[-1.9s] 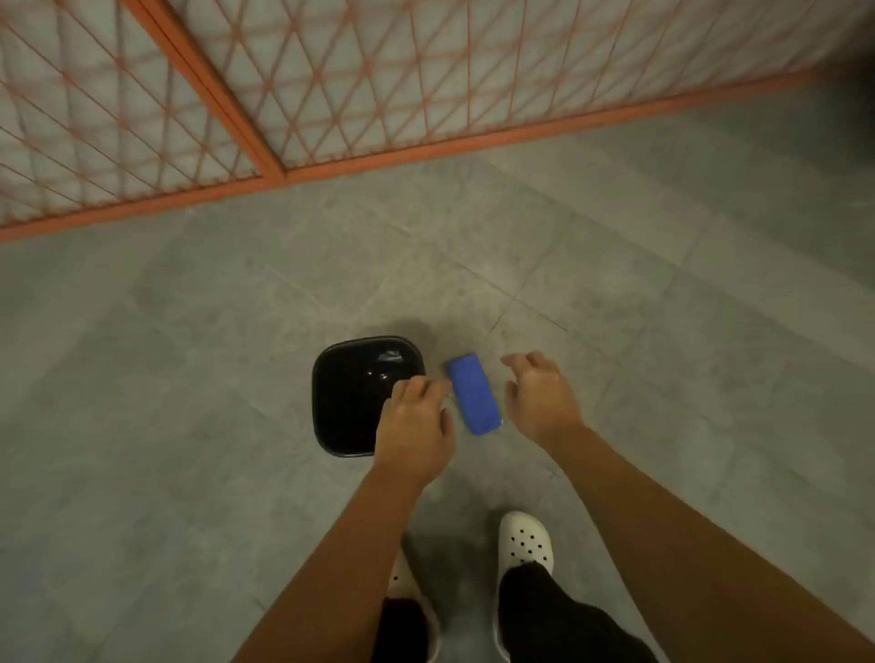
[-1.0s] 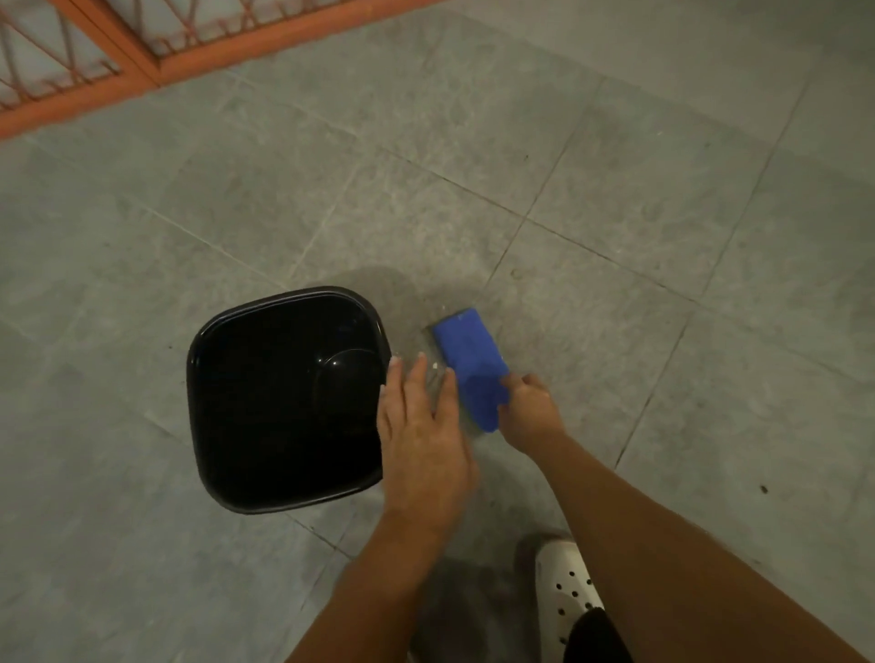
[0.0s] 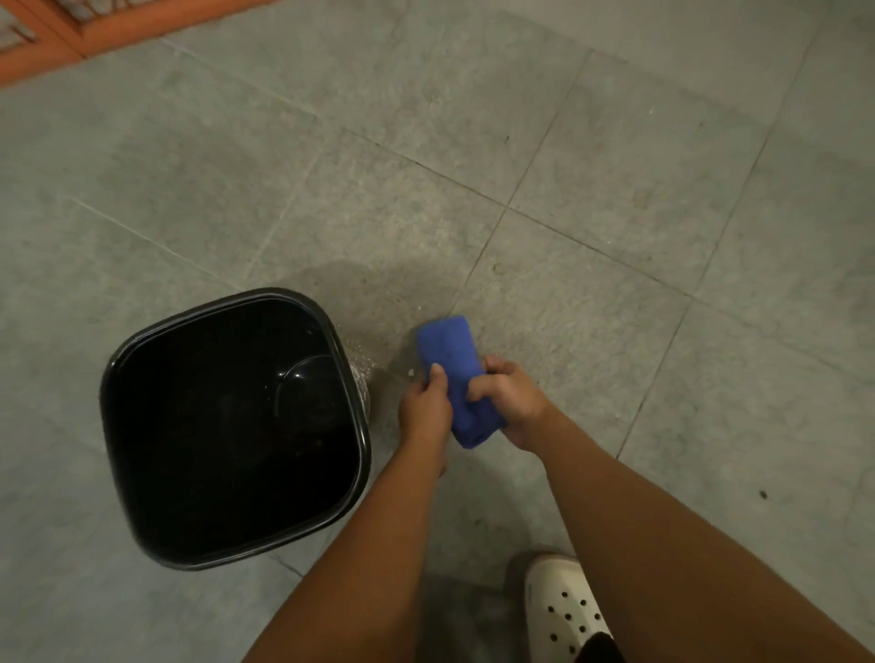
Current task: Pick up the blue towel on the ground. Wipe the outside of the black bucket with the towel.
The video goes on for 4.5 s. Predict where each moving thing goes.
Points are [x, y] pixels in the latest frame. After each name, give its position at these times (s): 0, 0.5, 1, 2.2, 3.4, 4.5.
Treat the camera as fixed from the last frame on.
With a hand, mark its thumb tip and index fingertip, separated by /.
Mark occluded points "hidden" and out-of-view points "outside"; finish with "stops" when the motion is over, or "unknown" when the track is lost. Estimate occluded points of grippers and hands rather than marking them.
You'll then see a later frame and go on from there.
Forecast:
blue towel: [458, 380] [462, 429] [407, 597] [409, 483] [282, 462] [224, 473]
black bucket: [237, 427] [237, 427] [237, 427] [186, 430] [184, 445] [175, 436]
left hand: [439, 365]/[451, 383] [454, 367]/[450, 364] [420, 414]/[398, 358] [218, 432]/[189, 402] [65, 437]/[47, 394] [62, 416]/[49, 372]
right hand: [466, 399]/[466, 385] [489, 380]/[477, 374] [424, 382]/[396, 363] [416, 436]/[424, 385] [348, 446]/[332, 391] [323, 463]/[297, 392]

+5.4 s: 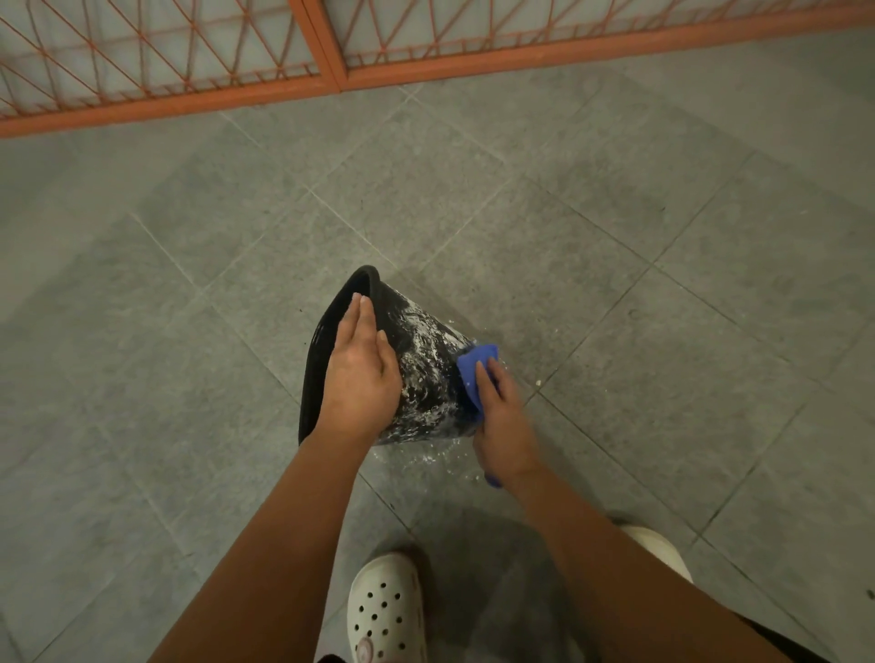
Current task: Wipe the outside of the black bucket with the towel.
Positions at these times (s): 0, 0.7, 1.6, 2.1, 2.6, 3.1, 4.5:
blue towel: [477, 385] [451, 383] [441, 368] [452, 369] [444, 372] [439, 373] [426, 373]
right hand: [485, 414]/[484, 358] [460, 432]/[454, 369] [451, 417]/[450, 351] [451, 413]/[457, 348] [446, 424]/[451, 355] [441, 423]/[438, 355] [432, 432]/[423, 365]

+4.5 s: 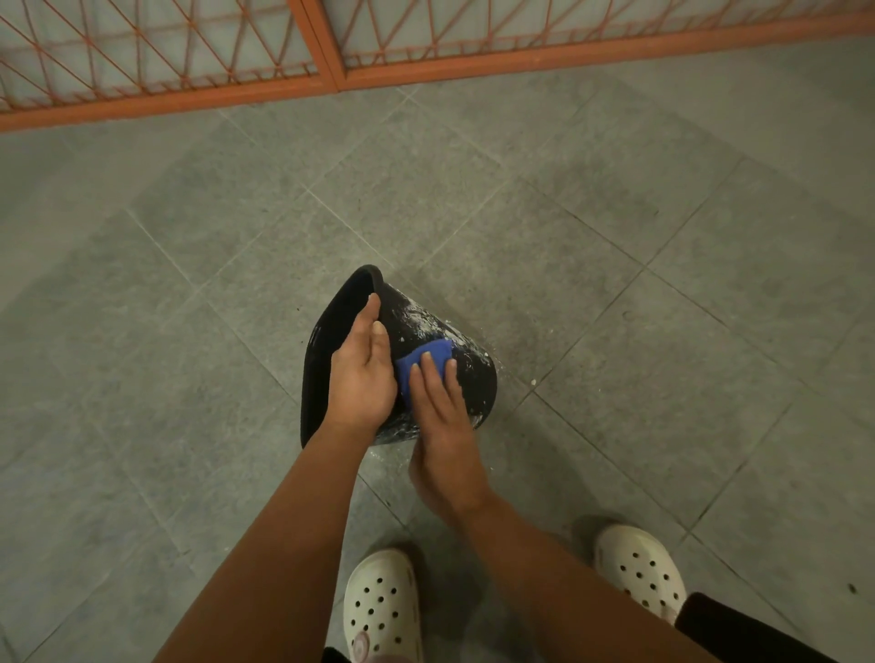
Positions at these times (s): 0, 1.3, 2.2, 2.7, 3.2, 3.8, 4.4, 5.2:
blue towel: [424, 372] [424, 355] [419, 354] [415, 339] [408, 332] [438, 366] [455, 381] [465, 369]
black bucket: [392, 365] [388, 356] [388, 356] [388, 359] [388, 365] [403, 381] [400, 369] [401, 366]
left hand: [377, 325]/[375, 296] [380, 322]/[384, 292] [375, 323]/[378, 292] [375, 324]/[377, 292] [367, 330]/[359, 301] [369, 345]/[353, 315] [373, 343]/[362, 308] [374, 339]/[363, 301]
right hand: [429, 430]/[421, 364] [424, 414]/[422, 340] [416, 412]/[410, 343] [413, 384]/[409, 317] [414, 372]/[404, 306] [436, 414]/[437, 346] [446, 438]/[448, 372] [456, 404]/[468, 336]

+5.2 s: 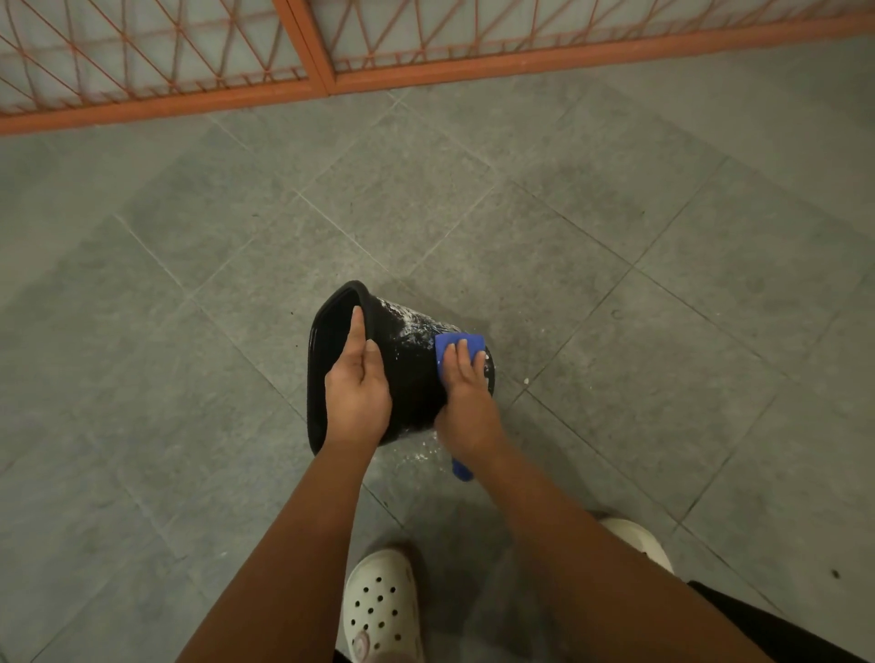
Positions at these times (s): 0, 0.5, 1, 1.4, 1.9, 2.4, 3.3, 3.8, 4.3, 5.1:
blue towel: [459, 369] [450, 377] [451, 376] [454, 371] [456, 364] [466, 362] [469, 396] [477, 392] [475, 396] [468, 377]
left hand: [369, 342]/[358, 305] [360, 335]/[347, 300] [364, 334]/[351, 298] [351, 336]/[339, 301] [353, 336]/[339, 301] [360, 329]/[344, 296] [353, 332]/[342, 299] [353, 333]/[343, 297] [350, 333]/[340, 297] [354, 338]/[348, 302]
right hand: [451, 404]/[462, 337] [439, 419]/[445, 350] [441, 410]/[451, 344] [446, 401]/[450, 338] [461, 397]/[445, 357] [456, 369]/[456, 335] [468, 369]/[469, 342] [481, 358]/[486, 337] [483, 359]/[487, 342] [477, 374]/[471, 338]

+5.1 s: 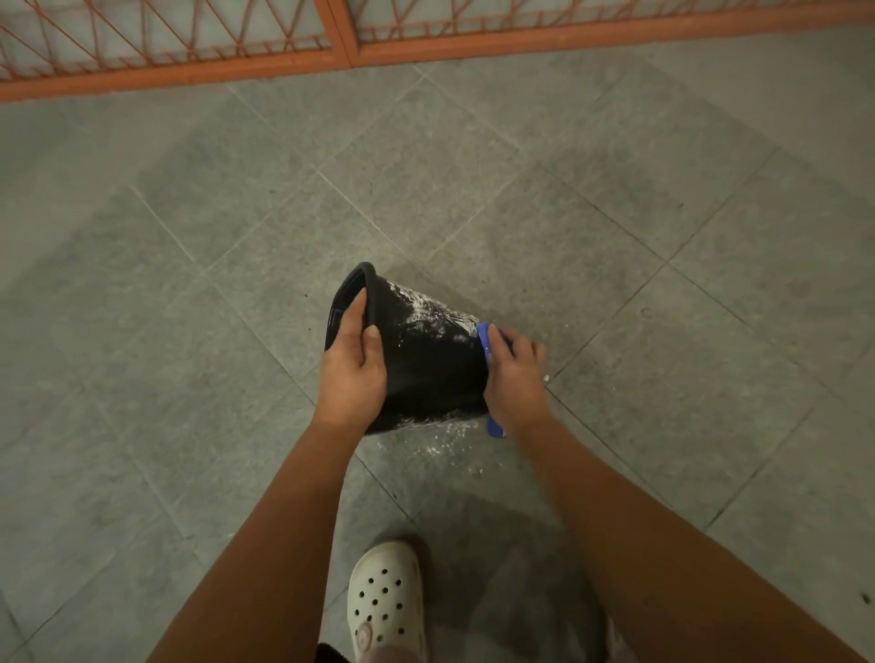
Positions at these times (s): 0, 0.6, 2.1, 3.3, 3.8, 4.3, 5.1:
blue towel: [488, 372] [492, 382] [471, 353] [482, 370] [460, 360] [460, 358] [463, 372]
left hand: [372, 326]/[368, 287] [374, 320]/[386, 328] [373, 324]/[376, 295] [382, 326]/[372, 276] [378, 326]/[370, 280] [390, 323]/[383, 277] [383, 322]/[379, 281]
right hand: [498, 368]/[492, 331] [500, 373]/[508, 333] [477, 364]/[467, 335] [488, 367]/[487, 351] [473, 367]/[467, 348] [464, 374]/[455, 345] [470, 356]/[460, 337]

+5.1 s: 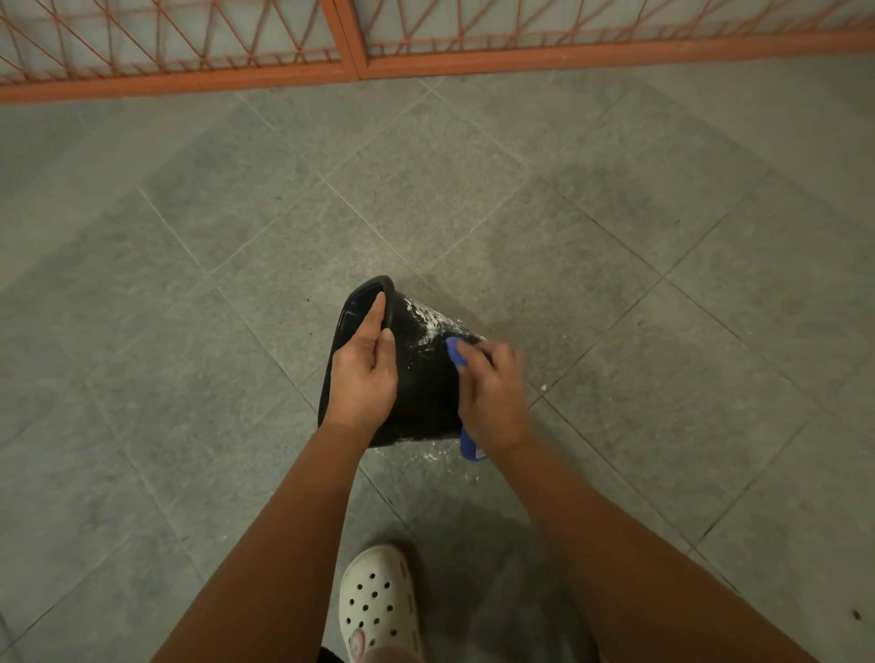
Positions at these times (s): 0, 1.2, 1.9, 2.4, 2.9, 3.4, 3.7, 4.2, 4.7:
blue towel: [462, 380] [448, 363] [426, 356] [445, 359] [446, 343] [442, 343] [441, 345] [448, 346] [458, 355]
black bucket: [412, 368] [413, 367] [414, 368] [417, 393] [422, 389] [419, 391] [419, 395] stops
left hand: [385, 328]/[382, 289] [392, 329]/[394, 290] [388, 333]/[389, 295] [393, 323]/[416, 321] [408, 321]/[423, 318] [395, 326]/[416, 329] [400, 324]/[406, 324] [402, 328]/[413, 324] [390, 330]/[407, 332]
right hand: [469, 364]/[460, 346] [447, 333]/[440, 312] [423, 365]/[415, 343] [442, 348]/[435, 324] [445, 339]/[435, 316] [443, 359]/[437, 333] [443, 347]/[433, 324] [452, 349]/[443, 321] [446, 360]/[437, 331]

